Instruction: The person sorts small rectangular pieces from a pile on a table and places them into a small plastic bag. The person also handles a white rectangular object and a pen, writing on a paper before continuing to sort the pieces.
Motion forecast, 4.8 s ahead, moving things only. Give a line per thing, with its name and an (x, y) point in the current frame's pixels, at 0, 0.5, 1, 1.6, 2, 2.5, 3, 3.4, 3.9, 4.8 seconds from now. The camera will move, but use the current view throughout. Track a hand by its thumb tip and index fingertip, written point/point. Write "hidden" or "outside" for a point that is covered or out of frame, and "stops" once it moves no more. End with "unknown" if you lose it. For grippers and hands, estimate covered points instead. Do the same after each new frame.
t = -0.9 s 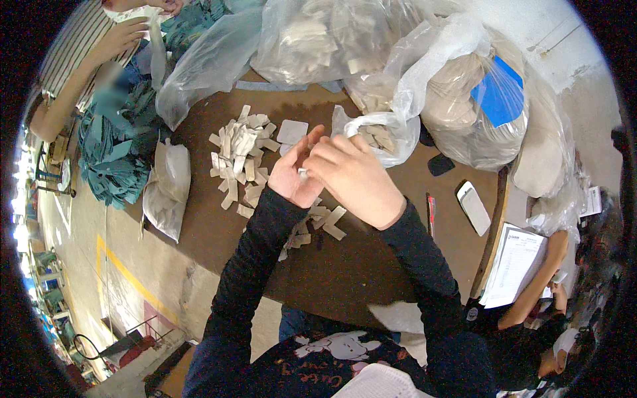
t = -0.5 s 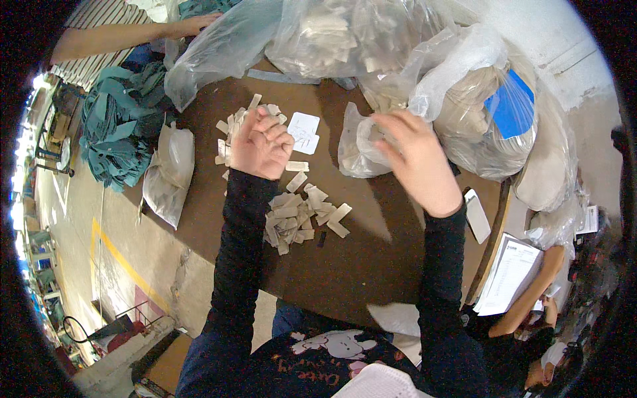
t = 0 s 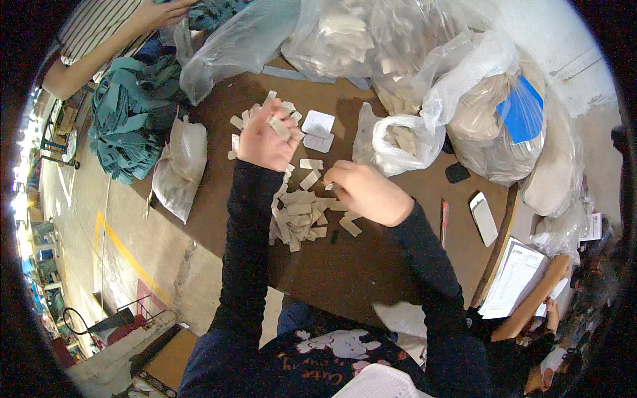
bunch of small beige rectangular pieces: (280, 127) (355, 146) (345, 146) (342, 139) (362, 150) hidden hidden hidden hidden hidden
bunch of small beige rectangular pieces: hidden hidden hidden hidden hidden (282, 130) (271, 130) (331, 152) (336, 137) (340, 149)
left hand: (267, 103)/(278, 101) (348, 138)/(365, 125) (335, 128)/(351, 123) (336, 133)/(345, 124) (356, 149)/(360, 146) (275, 103)/(284, 100) (266, 102)/(271, 96) (297, 104)/(342, 107) (337, 133)/(345, 124) (354, 147)/(359, 138)
right hand: (338, 189)/(329, 181) (368, 150)/(366, 129) (369, 144)/(366, 127) (374, 144)/(369, 132) (397, 147)/(393, 125) (394, 154)/(390, 123) (307, 214)/(300, 204) (338, 160)/(334, 152) (358, 148)/(360, 120) (383, 148)/(384, 124)

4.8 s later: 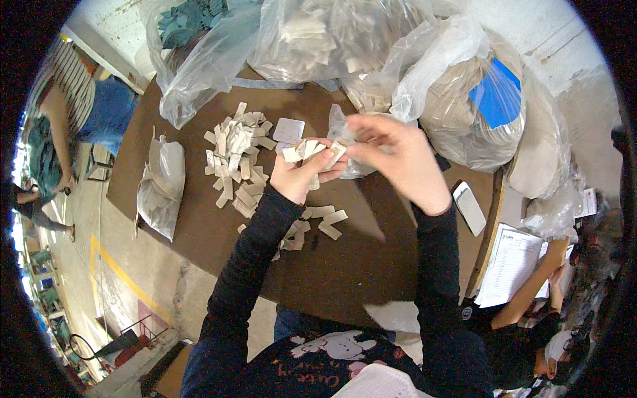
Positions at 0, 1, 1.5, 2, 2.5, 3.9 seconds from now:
left hand: (326, 151)/(331, 141) (327, 145)/(345, 150) (306, 132)/(339, 138) (285, 126)/(328, 134) (283, 123)/(313, 127) (330, 168)/(329, 129)
right hand: (353, 149)/(353, 123) (389, 132)/(388, 121) (387, 126)/(389, 118) (324, 187)/(316, 179) (361, 147)/(358, 139) (328, 159)/(327, 150)

